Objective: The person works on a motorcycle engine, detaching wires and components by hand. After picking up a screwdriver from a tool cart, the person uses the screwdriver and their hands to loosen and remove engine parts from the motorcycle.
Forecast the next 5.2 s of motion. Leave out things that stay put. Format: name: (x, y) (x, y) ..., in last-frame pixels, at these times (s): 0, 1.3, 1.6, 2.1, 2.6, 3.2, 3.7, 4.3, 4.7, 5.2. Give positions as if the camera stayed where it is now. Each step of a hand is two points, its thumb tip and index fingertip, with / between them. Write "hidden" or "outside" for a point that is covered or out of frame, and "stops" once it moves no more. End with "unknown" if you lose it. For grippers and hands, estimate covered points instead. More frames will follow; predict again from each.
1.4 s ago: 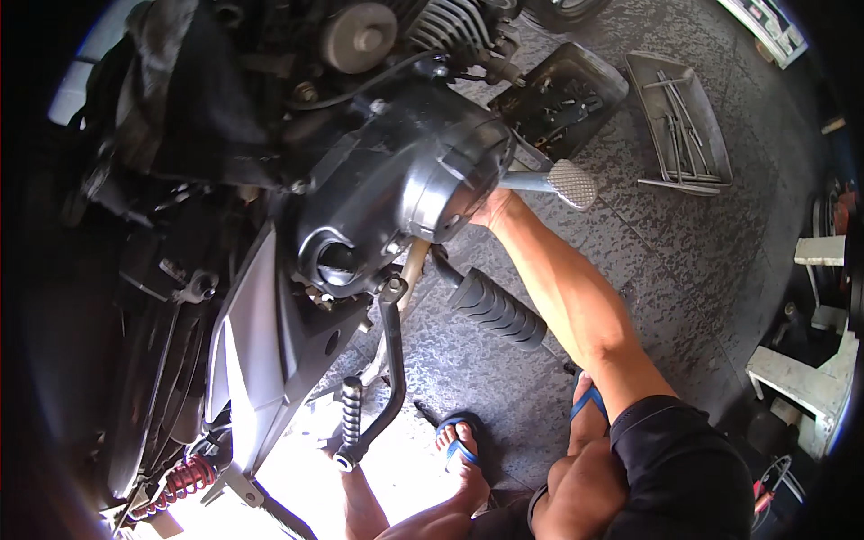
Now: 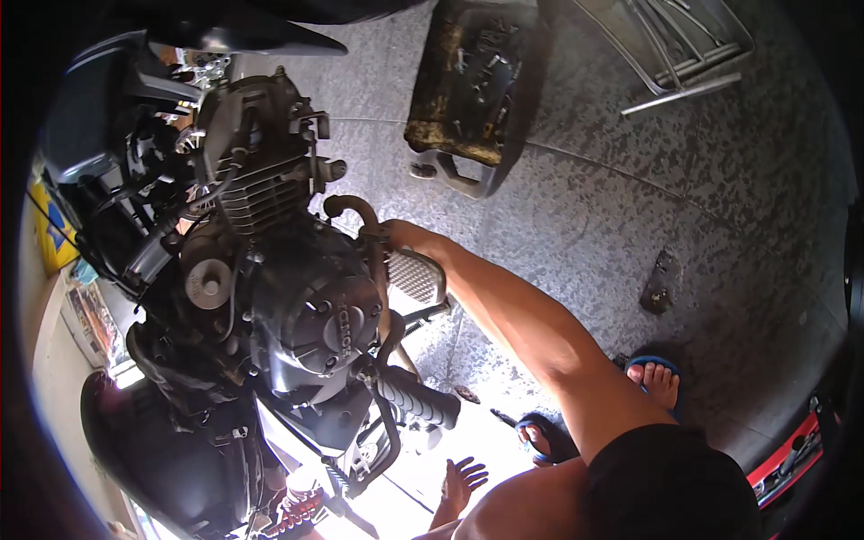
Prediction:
left hand: (448, 459)/(474, 459) (554, 502)/(558, 478) (485, 441)/(490, 431) (576, 419)/(583, 427) (577, 419)/(586, 427) (457, 467)/(468, 468) (565, 87)/(578, 89) (388, 178)/(372, 155) (382, 173)/(375, 142) (386, 176)/(390, 149)
right hand: (370, 246)/(363, 250) (760, 278)/(763, 272) (800, 230)/(797, 219) (485, 9)/(498, 14) (390, 154)/(380, 142) (750, 132)/(748, 140) (750, 167)/(751, 179) (655, 59)/(657, 68) (636, 83)/(636, 88) (650, 80)/(649, 86)

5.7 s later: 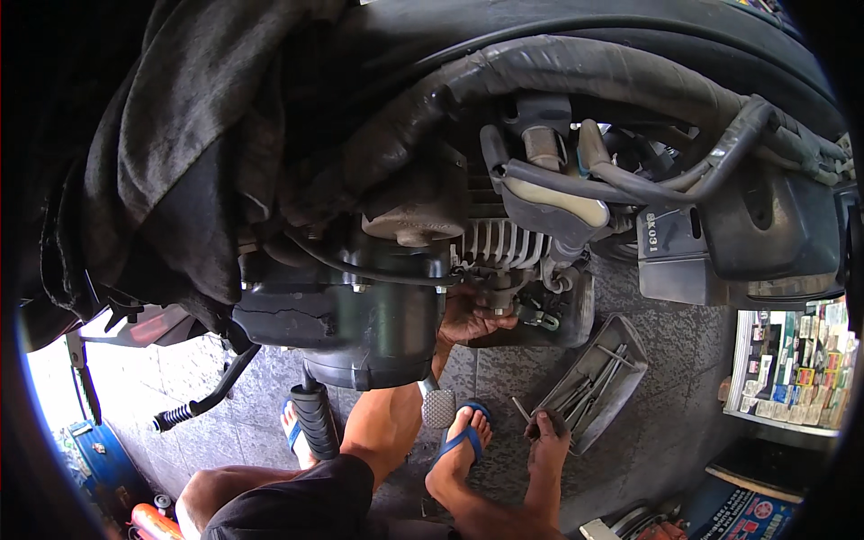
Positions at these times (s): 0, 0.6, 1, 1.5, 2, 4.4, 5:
left hand: (468, 289)/(501, 288) (480, 296)/(516, 289) (468, 283)/(495, 277) (468, 282)/(496, 271) (491, 316)/(496, 324) (659, 501)/(654, 489) (467, 310)/(474, 280)
right hand: (543, 412)/(539, 411) (534, 357)/(536, 351) (502, 303)/(504, 282) (500, 297)/(504, 284) (560, 369)/(570, 353) outside (430, 363)/(426, 343)

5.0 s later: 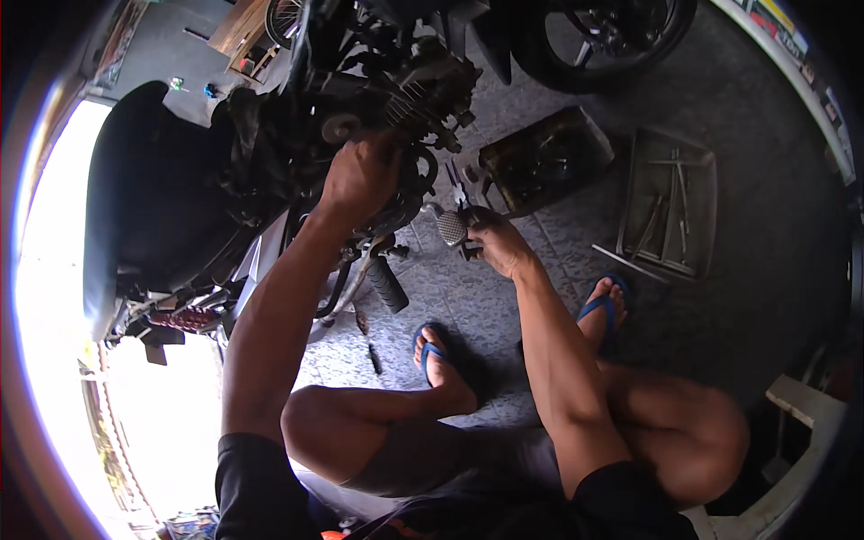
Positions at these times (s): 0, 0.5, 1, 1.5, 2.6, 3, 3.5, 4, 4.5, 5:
long-nose pliers: (460, 197) (456, 189) (449, 187) (444, 185) (450, 213) (501, 281) (544, 246) (523, 291) stops
left hand: (401, 150)/(403, 139) (416, 135)/(417, 126) (446, 138)/(434, 129) (440, 131)/(432, 125) (424, 144)/(422, 125) (499, 229)/(490, 223) (580, 332)/(595, 343) (578, 345)/(596, 337) (448, 266)/(446, 271) (398, 173)/(386, 165)
right hand: (469, 230)/(461, 219) (463, 206)/(454, 207) (452, 214)/(443, 203) (453, 217)/(444, 205) (463, 234)/(456, 233) (503, 293)/(503, 296) (552, 266)/(554, 258) (526, 204)/(533, 203) (410, 148)/(415, 136) (412, 174)/(414, 157)

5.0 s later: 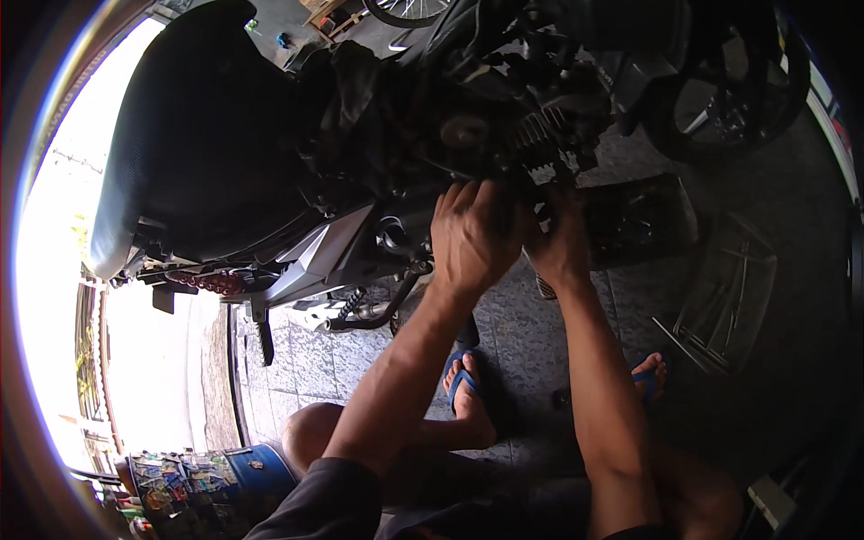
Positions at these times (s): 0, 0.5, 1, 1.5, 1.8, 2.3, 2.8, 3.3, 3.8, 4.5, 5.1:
dark gray rag: (351, 94) (351, 94) (351, 94) (333, 111) (332, 111) (322, 117) (322, 117) (381, 116) (352, 51) (454, 273) (286, 275)
left hand: (514, 204)/(503, 190) (440, 173)/(421, 168) (362, 150)/(356, 154) (322, 147)/(329, 134) (293, 152)/(289, 134) (304, 160)/(299, 136) (308, 170)/(304, 154) (368, 161)/(401, 159) (315, 207)/(347, 196) (443, 262)/(482, 242) (553, 284)/(575, 275)
right hand: (522, 206)/(529, 188) (488, 191)/(502, 171) (445, 181)/(457, 166) (430, 179)/(434, 168) (441, 178)/(443, 170) (438, 170)/(444, 164) (442, 191)/(445, 174) (438, 106)/(412, 86) (310, 46)/(320, 18) (429, 320)/(418, 245) (312, 295)/(290, 288)

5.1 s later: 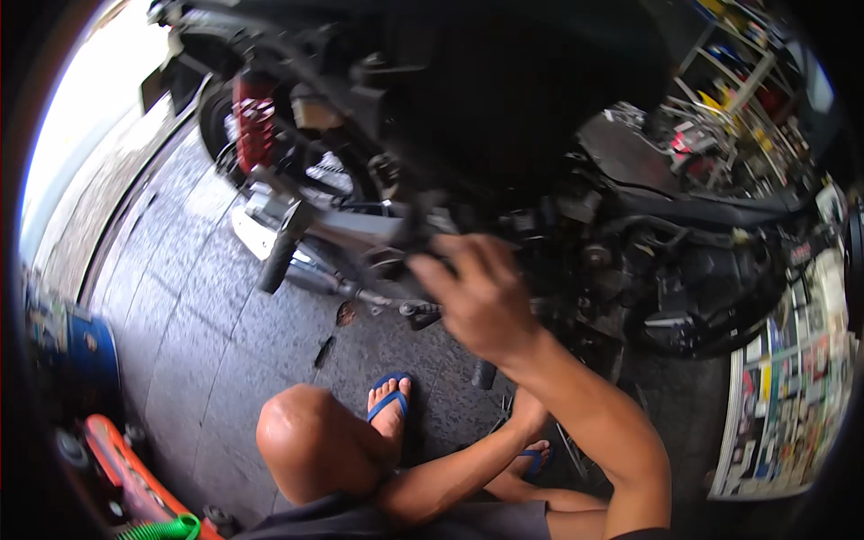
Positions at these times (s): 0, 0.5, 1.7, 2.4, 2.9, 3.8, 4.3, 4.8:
dark gray rag: (432, 243) (365, 208) (371, 232) stops
left hand: (553, 370)/(561, 371) (552, 369)/(560, 376) (543, 337)/(551, 344) (554, 302)/(555, 304) (583, 252)/(575, 231) (576, 261)/(573, 252) (563, 257)/(560, 248) (573, 245)/(564, 236)
right hand: (443, 281)/(427, 258) (352, 244)/(354, 210) (547, 237)/(568, 224) (639, 270)/(643, 264) (605, 240)/(607, 215) (611, 235)/(609, 217) (607, 240)/(609, 223) (502, 422)/(501, 425)

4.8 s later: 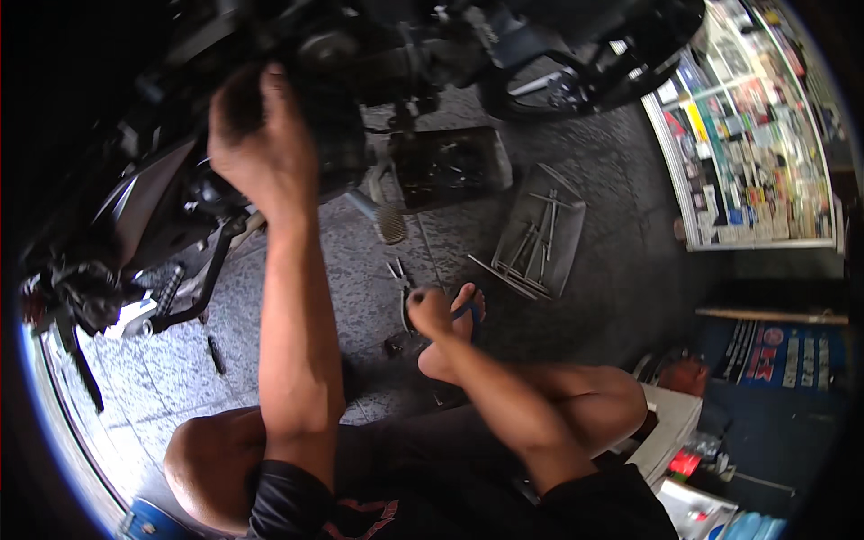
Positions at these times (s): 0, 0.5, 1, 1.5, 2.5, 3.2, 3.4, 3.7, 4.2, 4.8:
long-nose pliers: (405, 290) (402, 291) (629, 300) outside outside hidden hidden hidden hidden hidden
yellow-handled screwdriver: hidden hidden hidden hidden hidden hidden hidden (714, 499) (732, 399) (663, 428)
left hand: (277, 70)/(263, 69) (258, 54)/(248, 63) (737, 247)/(735, 244) (737, 458)/(733, 456) (715, 467)/(712, 462) (710, 476)/(707, 475) (691, 478)/(689, 473) (721, 448)/(713, 455) (706, 339)/(703, 355) (721, 366)/(710, 372)
right hand: (411, 293)/(414, 294) (393, 302)/(403, 304) (654, 289)/(647, 284) (593, 535)/(591, 531) unknown

